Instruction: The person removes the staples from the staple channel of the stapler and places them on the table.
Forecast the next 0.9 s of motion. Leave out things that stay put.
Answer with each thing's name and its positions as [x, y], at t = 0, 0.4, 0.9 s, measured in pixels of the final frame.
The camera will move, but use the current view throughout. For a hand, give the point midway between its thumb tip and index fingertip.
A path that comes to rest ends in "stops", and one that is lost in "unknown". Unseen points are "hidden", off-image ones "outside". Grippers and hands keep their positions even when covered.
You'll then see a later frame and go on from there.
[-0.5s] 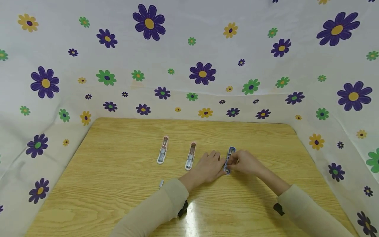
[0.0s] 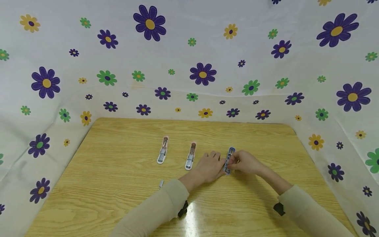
small silver staple strip: hidden [229, 165] [234, 180]
right hand: [229, 165] [230, 164] [235, 176]

